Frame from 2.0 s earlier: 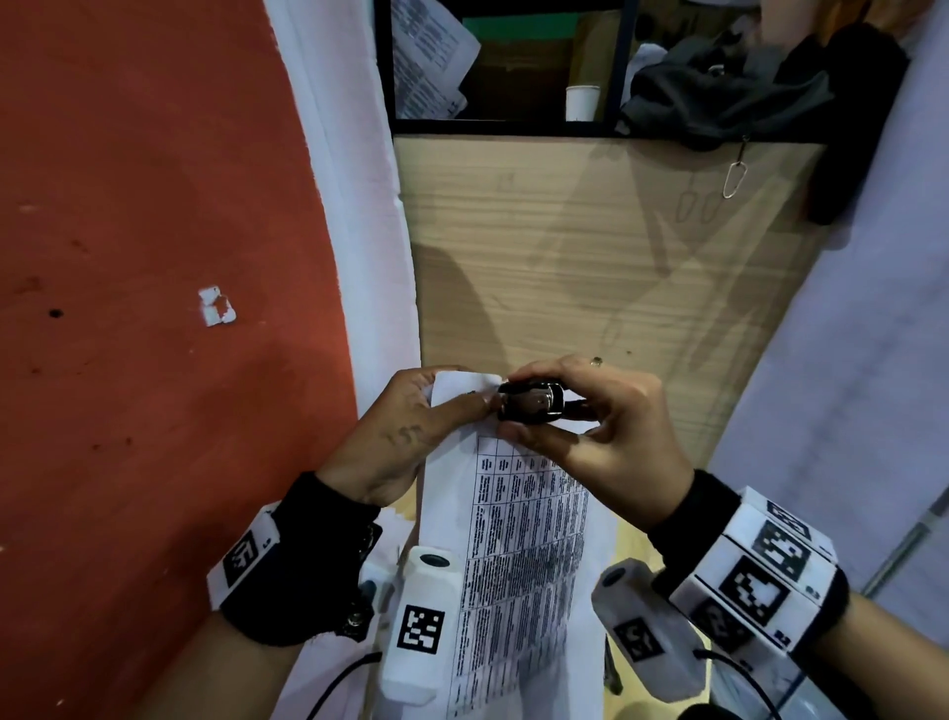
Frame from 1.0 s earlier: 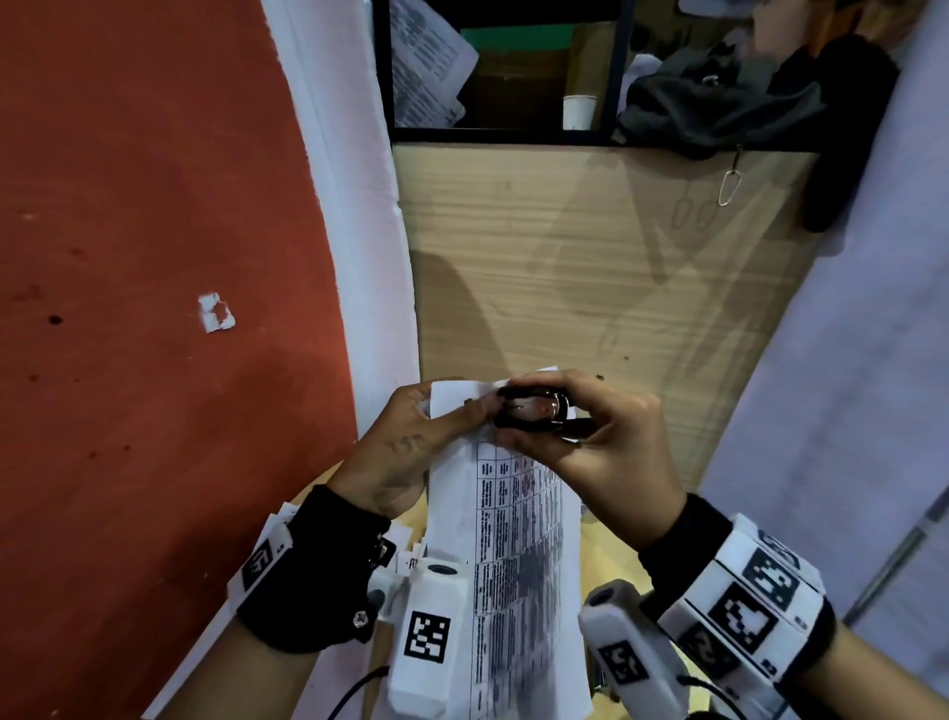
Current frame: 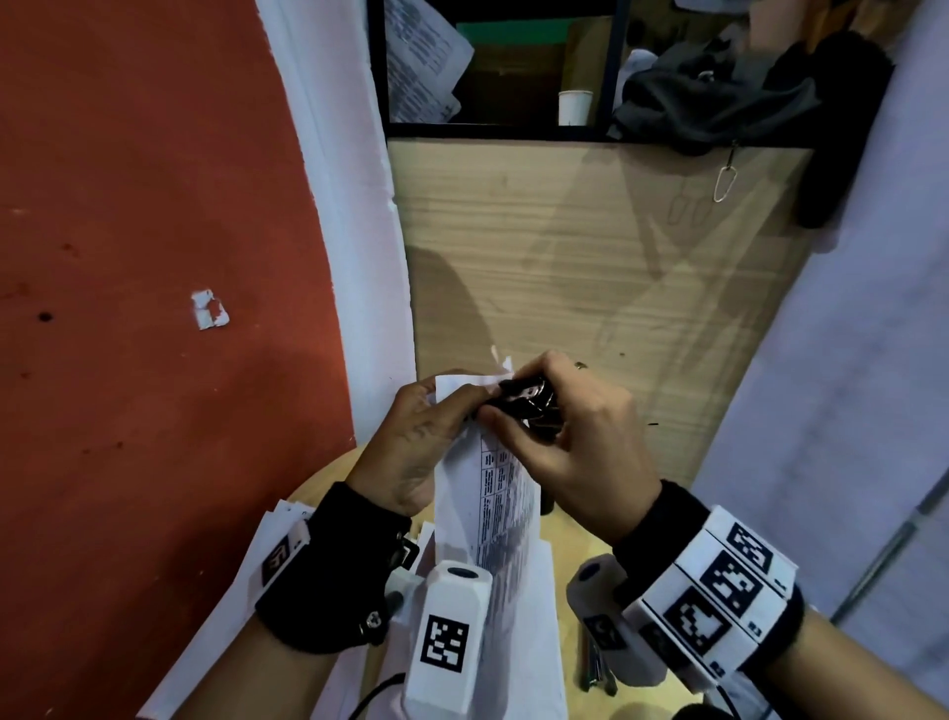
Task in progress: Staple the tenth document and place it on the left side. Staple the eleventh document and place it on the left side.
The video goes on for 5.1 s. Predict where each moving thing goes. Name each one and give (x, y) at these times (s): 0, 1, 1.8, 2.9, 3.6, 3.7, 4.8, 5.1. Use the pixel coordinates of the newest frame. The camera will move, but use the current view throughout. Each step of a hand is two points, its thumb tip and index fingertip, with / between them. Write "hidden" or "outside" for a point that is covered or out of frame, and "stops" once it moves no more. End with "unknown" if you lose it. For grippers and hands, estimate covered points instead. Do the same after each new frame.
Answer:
small black staple remover: (528, 402) (538, 387) (572, 525) (531, 609) (520, 622) (521, 625) (528, 678) (549, 614)
printed ADMIN document: (495, 527) (495, 532) (375, 472) (306, 610) (316, 594) (311, 596) stops
printed ADMIN document: hidden hidden (480, 648) (480, 648) (480, 648) (480, 648) (477, 651) (475, 623)
left hand: (508, 387)/(507, 380) (494, 385)/(494, 389) (337, 354)/(340, 356) (296, 523)/(292, 497) (344, 711)/(351, 633) (322, 712)/(338, 629) (438, 576)/(425, 584) (433, 572)/(425, 568)
right hand: (484, 406)/(511, 391) (494, 402)/(513, 376) (548, 545)/(565, 528) (511, 630)/(525, 606) (500, 642)/(514, 621) (501, 643)/(515, 623) (501, 700)/(524, 677) (531, 639)/(538, 618)

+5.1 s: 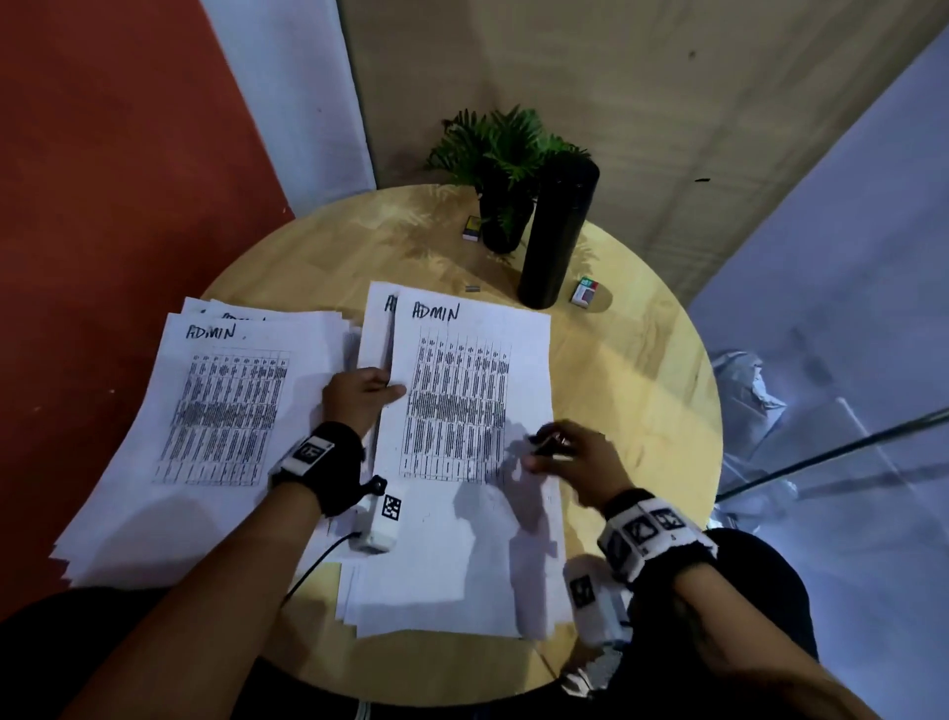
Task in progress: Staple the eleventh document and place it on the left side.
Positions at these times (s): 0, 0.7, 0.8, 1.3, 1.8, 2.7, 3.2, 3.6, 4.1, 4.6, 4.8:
small black staple remover: (550, 442) (571, 236) (595, 220) hidden hidden hidden hidden hidden hidden (619, 37) (629, 101)
printed ADMIN document: (457, 442) (493, 368) (508, 365) (542, 461) hidden hidden hidden hidden hidden (494, 590) (479, 503)
left hand: (402, 389)/(391, 384) (394, 340)/(376, 338) (372, 299)/(314, 287) outside unknown
right hand: (526, 469)/(536, 447) (512, 296)/(523, 225) (527, 286)/(538, 214) unknown

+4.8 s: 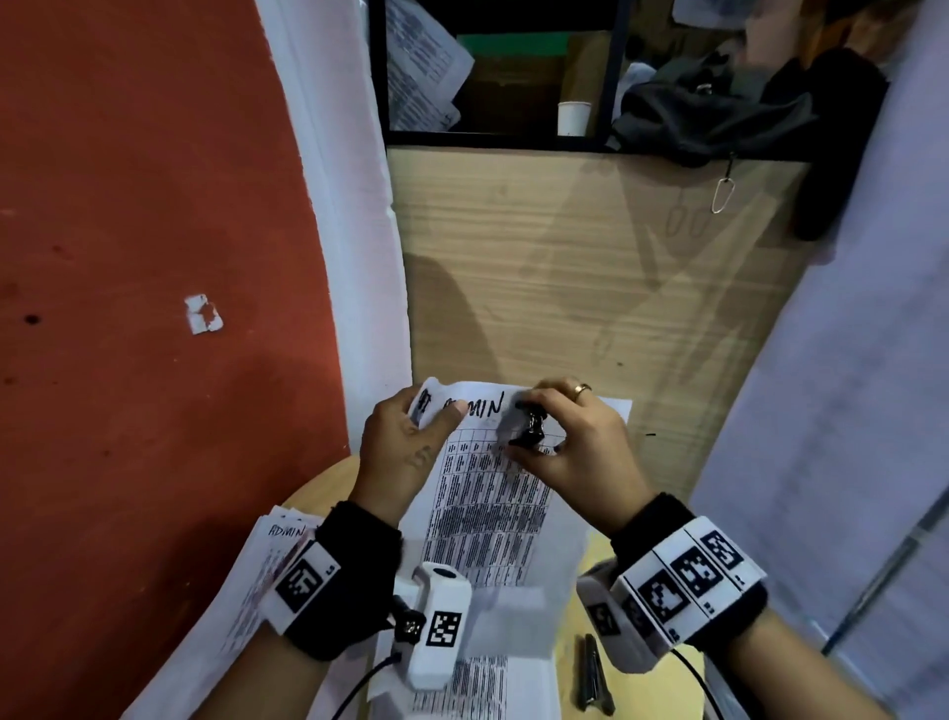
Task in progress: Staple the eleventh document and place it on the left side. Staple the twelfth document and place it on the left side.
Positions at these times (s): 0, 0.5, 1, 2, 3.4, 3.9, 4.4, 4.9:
small black staple remover: (528, 423) (528, 412) (524, 405) (511, 398) (539, 405) (584, 536) (543, 585) (527, 635)
printed ADMIN document: (489, 523) (498, 500) (502, 512) (548, 565) (494, 562) (358, 588) (296, 587) (347, 567)
left hand: (473, 401)/(453, 406) (396, 363)/(387, 370) (485, 390)/(466, 382) (496, 395)/(492, 393) (466, 392)/(458, 398) (355, 448)/(335, 454) (293, 497)/(293, 491) (395, 560)/(389, 547)
right hand: (502, 448)/(513, 404) (495, 453)/(499, 411) (489, 447)/(496, 405) (486, 419)/(495, 371) (510, 420)/(524, 393) (560, 555)/(570, 530) (524, 605)/(532, 582) (510, 648)/(521, 639)

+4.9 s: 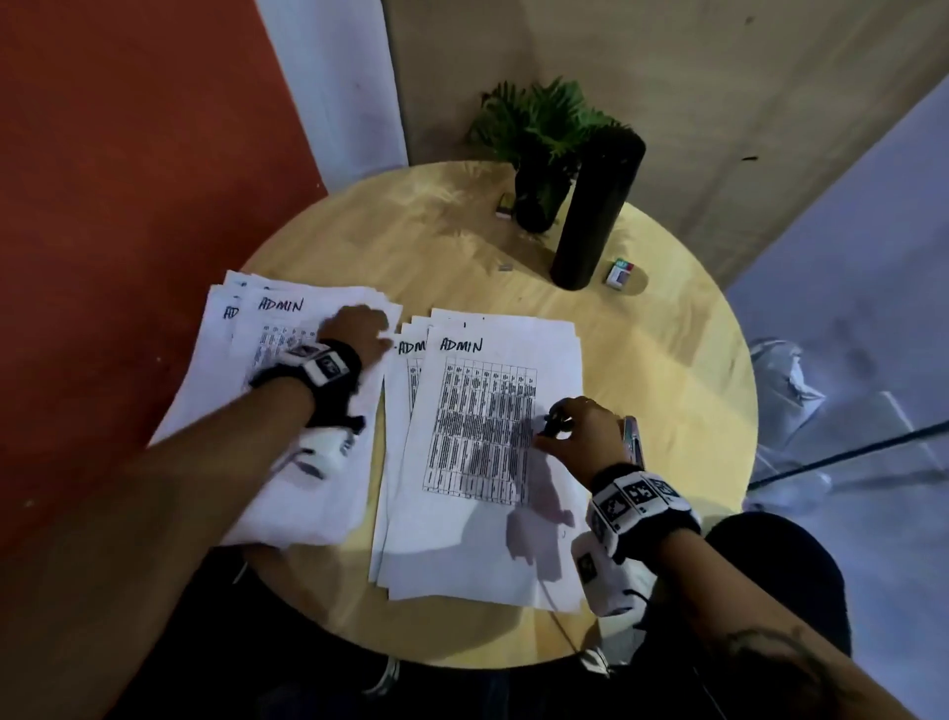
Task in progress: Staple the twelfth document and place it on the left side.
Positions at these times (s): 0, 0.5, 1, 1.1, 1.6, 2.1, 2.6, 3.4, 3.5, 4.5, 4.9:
small black staple remover: (558, 423) (548, 446) (587, 423) (607, 398) (616, 322) (684, 320) (931, 294) hidden outside hidden hidden
printed ADMIN document: (282, 401) (218, 493) stops
printed ADMIN document: (482, 450) (488, 454) (491, 447) (486, 433) (501, 388) (528, 369) hidden hidden hidden hidden hidden
left hand: (391, 338)/(383, 321) (459, 364)/(423, 370) (441, 387)/(430, 376) (435, 380)/(425, 364) (421, 330)/(438, 307) (410, 245)/(382, 201) (277, 77)/(271, 42) outside outside unknown
right hand: (536, 437)/(550, 426) (535, 457)/(546, 443) (560, 437)/(573, 419) (574, 410)/(590, 394) (603, 344)/(592, 300) (698, 360)/(649, 288) outside/(843, 224) unknown

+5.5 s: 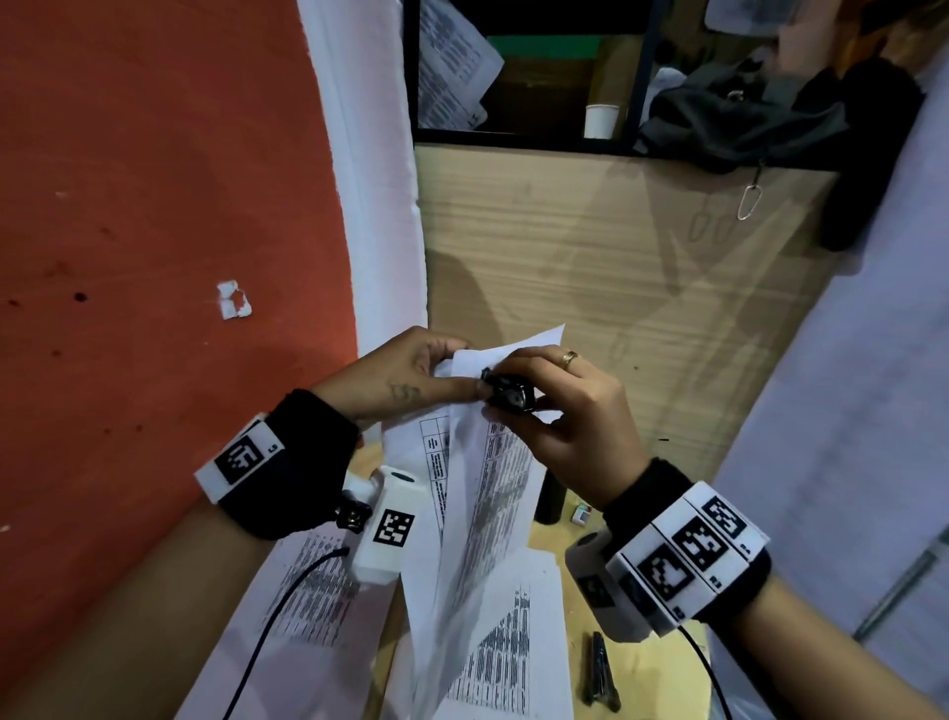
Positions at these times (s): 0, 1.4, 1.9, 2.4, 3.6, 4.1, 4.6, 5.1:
small black staple remover: (509, 392) (539, 374) (553, 417) (535, 411) (546, 387) (540, 389) (535, 396) (555, 374)
printed ADMIN document: (486, 505) (513, 500) (479, 503) (478, 489) (530, 511) (516, 517) (508, 524) (526, 520)
left hand: (494, 391)/(494, 387) (513, 377)/(503, 379) (488, 373)/(476, 377) (495, 387)/(486, 385) (541, 379)/(516, 382) (530, 390)/(509, 390) (530, 402)/(517, 396) (527, 378)/(533, 376)
right hand: (489, 405)/(494, 374) (502, 381)/(521, 366) (518, 422)/(535, 405) (515, 444)/(522, 401) (527, 408)/(531, 362) (525, 404)/(526, 365) (520, 401)/(524, 376) (519, 395)/(536, 360)

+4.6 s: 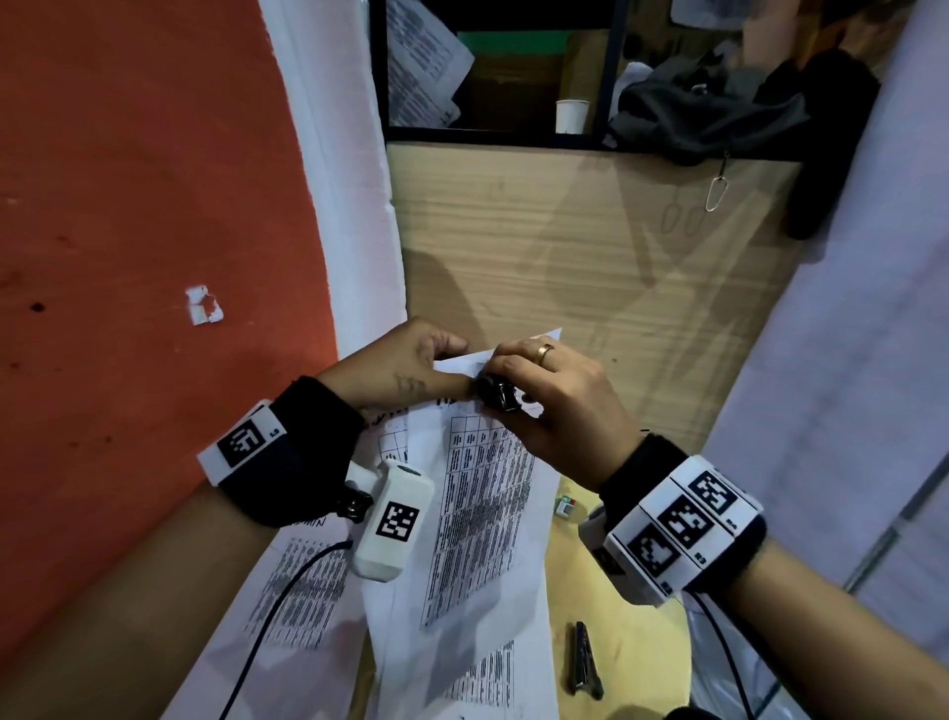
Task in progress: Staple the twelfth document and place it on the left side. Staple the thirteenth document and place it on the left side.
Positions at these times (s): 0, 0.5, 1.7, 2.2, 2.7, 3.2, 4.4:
small black staple remover: (498, 392) (516, 369) (557, 390) (548, 461) (538, 450) (544, 426) (507, 659)
printed ADMIN document: (474, 520) (491, 515) (469, 503) (435, 479) (454, 474) (452, 430) (278, 605)
left hand: (492, 397)/(483, 393) (489, 374)/(495, 371) (462, 357)/(447, 365) (457, 366)/(450, 367) (416, 383)/(421, 363) (395, 420)/(380, 392) (252, 557)/(237, 562)
right hand: (484, 397)/(488, 372) (481, 391)/(497, 355) (528, 396)/(547, 377) (518, 482)/(532, 456) (525, 477)/(514, 443) (532, 437)/(533, 420) (487, 673)/(506, 655)

